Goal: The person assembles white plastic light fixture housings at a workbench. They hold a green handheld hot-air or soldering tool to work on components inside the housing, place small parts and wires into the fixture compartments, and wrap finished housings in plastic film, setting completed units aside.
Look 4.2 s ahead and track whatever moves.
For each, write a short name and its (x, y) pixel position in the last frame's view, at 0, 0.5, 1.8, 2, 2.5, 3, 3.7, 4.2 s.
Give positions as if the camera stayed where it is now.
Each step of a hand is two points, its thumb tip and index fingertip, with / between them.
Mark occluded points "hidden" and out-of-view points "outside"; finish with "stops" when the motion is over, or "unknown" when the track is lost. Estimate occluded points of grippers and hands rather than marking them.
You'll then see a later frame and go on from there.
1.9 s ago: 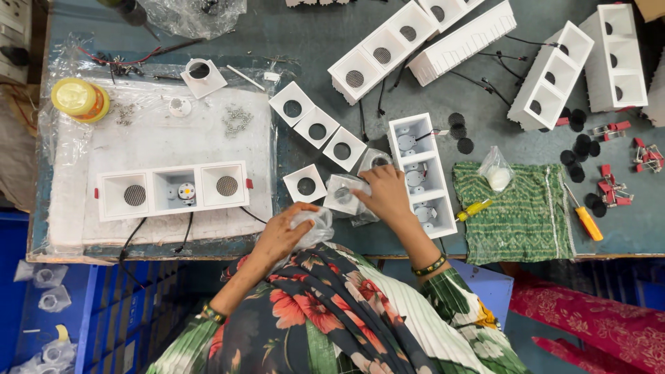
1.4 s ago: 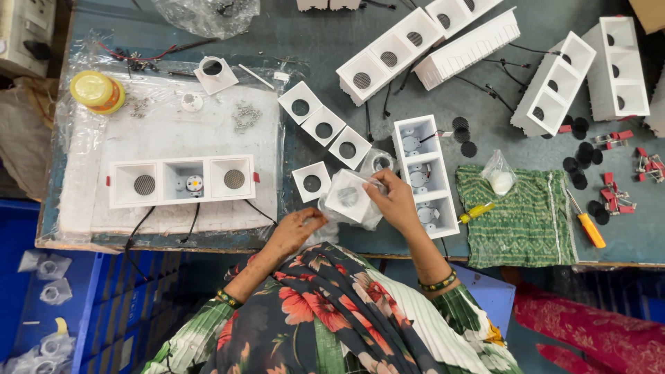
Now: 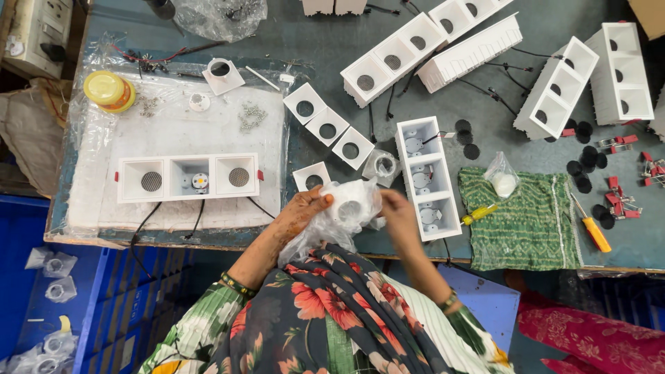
white square reflector: (351, 205) (349, 210) (356, 220) (355, 217) (361, 217) (359, 209) (351, 179) (351, 179)
bunch of clear plastic bags: (309, 239) (311, 240) (318, 252) (319, 245) (320, 245) (294, 231) (304, 234) (323, 228)
left hand: (331, 199)/(339, 199) (331, 203)/(339, 209) (340, 221)/(347, 200) (341, 223)/(346, 197) (326, 197)/(343, 195) (292, 193)/(299, 206) (314, 220)/(312, 215) (334, 214)/(334, 209)
right hand: (372, 205)/(368, 194) (357, 217)/(362, 188) (363, 226)/(378, 216) (360, 237)/(388, 193) (360, 250)/(386, 189) (355, 231)/(370, 192) (369, 210)/(383, 180) (385, 258)/(370, 251)

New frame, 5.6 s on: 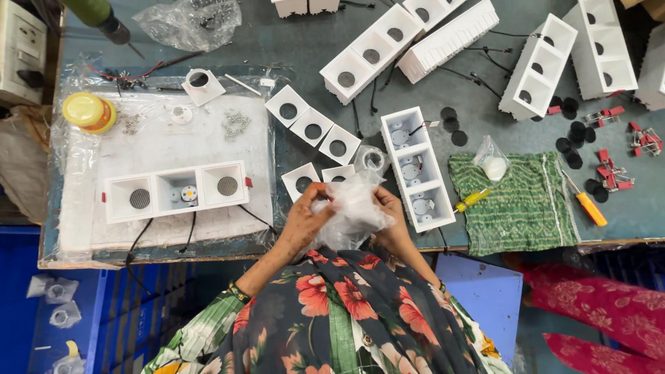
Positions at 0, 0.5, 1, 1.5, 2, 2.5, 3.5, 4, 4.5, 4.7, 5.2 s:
white square reflector: (359, 203) (362, 191) (364, 193) (345, 178) (342, 189) (349, 194) (373, 208) (363, 212) stops
white square reflector: (372, 161) (372, 161) (372, 161) (372, 161) (372, 161) (372, 161) (372, 161) (371, 162) (371, 173) (362, 202) (364, 196)
bunch of clear plastic bags: (332, 231) (331, 227) (334, 230) (334, 221) (332, 231) (334, 234) (324, 230) (311, 174) (330, 208) (322, 234) (322, 236)
clear plastic bag: (359, 202) (361, 190) (360, 191) (397, 196) (380, 222) (381, 222) hidden hidden (399, 226) stops
clear plastic bag: (372, 161) (372, 161) (372, 161) (372, 161) (372, 161) (372, 161) (372, 161) (372, 162) (373, 171) (366, 197) (361, 195)
left hand: (341, 207)/(333, 195) (331, 192)/(338, 197) (338, 203)/(343, 198) (324, 187)/(335, 185) (323, 193)/(326, 193) (325, 197)/(329, 197) (328, 207)/(331, 199) (365, 175)/(366, 164) (357, 183)/(356, 174) (341, 199)/(343, 197) (324, 198)/(322, 199)
right hand: (367, 195)/(362, 192) (378, 184)/(374, 187) (378, 180)/(379, 181) (434, 166)/(422, 166) (370, 205)/(366, 182) (379, 190)/(370, 187) (388, 206)/(391, 198) (389, 198)/(391, 191) (399, 205)/(398, 197) (371, 201)/(366, 191) (370, 195)/(367, 188)

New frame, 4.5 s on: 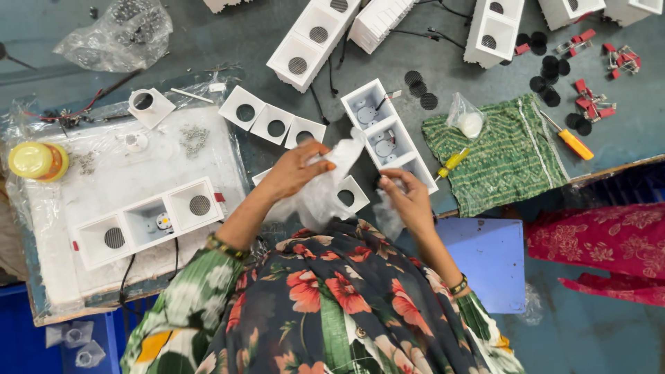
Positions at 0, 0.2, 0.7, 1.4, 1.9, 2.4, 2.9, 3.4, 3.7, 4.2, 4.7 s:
white square reflector: (344, 157) (340, 189) (341, 182) (339, 191) (296, 175) (313, 190) (318, 196) (318, 185) (316, 183) (332, 210) (334, 218)
bunch of clear plastic bags: (312, 201) (308, 229) (308, 231) (312, 229) (305, 226) (310, 236) (311, 240) (310, 233) (311, 231) (306, 244) (309, 243)
clear plastic bag: (346, 154) (344, 183) (337, 182) (331, 193) (412, 184) (362, 236) (369, 240) (369, 237) (370, 235) (373, 219) (360, 223)
left hand: (333, 169)/(331, 160) (319, 190)/(322, 187) (301, 193)/(300, 194) (321, 199)/(329, 190) (286, 192)/(296, 190) (297, 201)/(308, 197) (303, 203)/(312, 198) (300, 197)/(312, 189) (300, 195)/(314, 186) (311, 205)/(328, 198) (314, 206)/(333, 201)
right hand: (382, 182)/(380, 173) (351, 184)/(345, 175) (352, 178)/(348, 171) (344, 177)/(338, 174) (395, 148)/(390, 153) (338, 211)/(334, 173) (343, 215)/(339, 176) (342, 209)/(341, 176) (343, 207)/(343, 176) (352, 182)/(348, 159) (341, 186)/(324, 177)

